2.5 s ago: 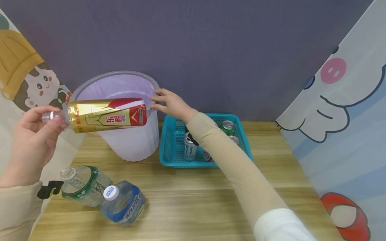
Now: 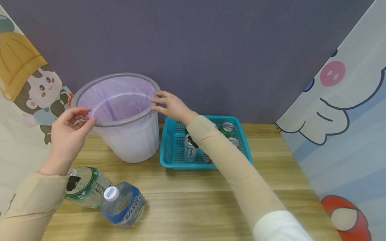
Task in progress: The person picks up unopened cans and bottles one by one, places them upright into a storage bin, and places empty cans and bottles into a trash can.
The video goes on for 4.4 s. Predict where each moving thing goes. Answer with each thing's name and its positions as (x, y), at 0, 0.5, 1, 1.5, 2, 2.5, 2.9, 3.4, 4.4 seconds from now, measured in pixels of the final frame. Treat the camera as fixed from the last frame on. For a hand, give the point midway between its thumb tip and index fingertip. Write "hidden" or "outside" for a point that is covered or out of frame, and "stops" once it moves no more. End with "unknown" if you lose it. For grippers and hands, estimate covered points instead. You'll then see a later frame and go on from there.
blue labeled plastic bottle: (124, 204) (124, 204) (124, 204) (124, 204) (124, 204) (124, 204) (124, 204) (124, 204) (131, 198)
left hand: (92, 115) (96, 121) (103, 129) (111, 146) (124, 160) (128, 167) (133, 175) (133, 174) (127, 192)

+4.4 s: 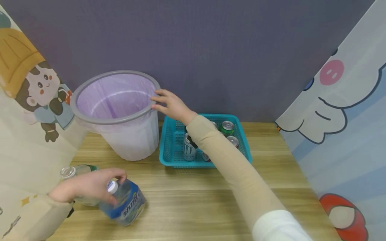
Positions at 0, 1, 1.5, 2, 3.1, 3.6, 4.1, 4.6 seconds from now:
blue labeled plastic bottle: (124, 202) (125, 195) (134, 185) (138, 175) (131, 157) (131, 150) (123, 138) (117, 126)
left hand: (118, 196) (122, 183) (126, 173) (125, 165) (101, 155) (95, 150) (84, 141) (77, 132)

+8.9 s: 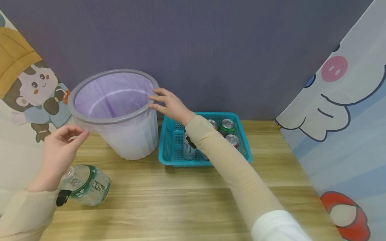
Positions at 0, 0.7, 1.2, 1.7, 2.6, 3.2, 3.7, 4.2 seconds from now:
left hand: (86, 133) (82, 146) (84, 154) (85, 158) (84, 166) (80, 170) (75, 173) (73, 171)

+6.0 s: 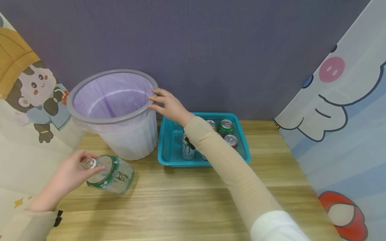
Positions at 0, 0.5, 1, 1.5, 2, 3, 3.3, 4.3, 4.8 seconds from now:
green labeled clear bottle: (110, 174) (117, 174) (125, 174) (129, 162) (128, 149) (107, 117) (106, 112) (103, 97) (106, 96)
left hand: (98, 166) (101, 167) (102, 166) (100, 159) (90, 150) (61, 127) (59, 120) (62, 106) (72, 105)

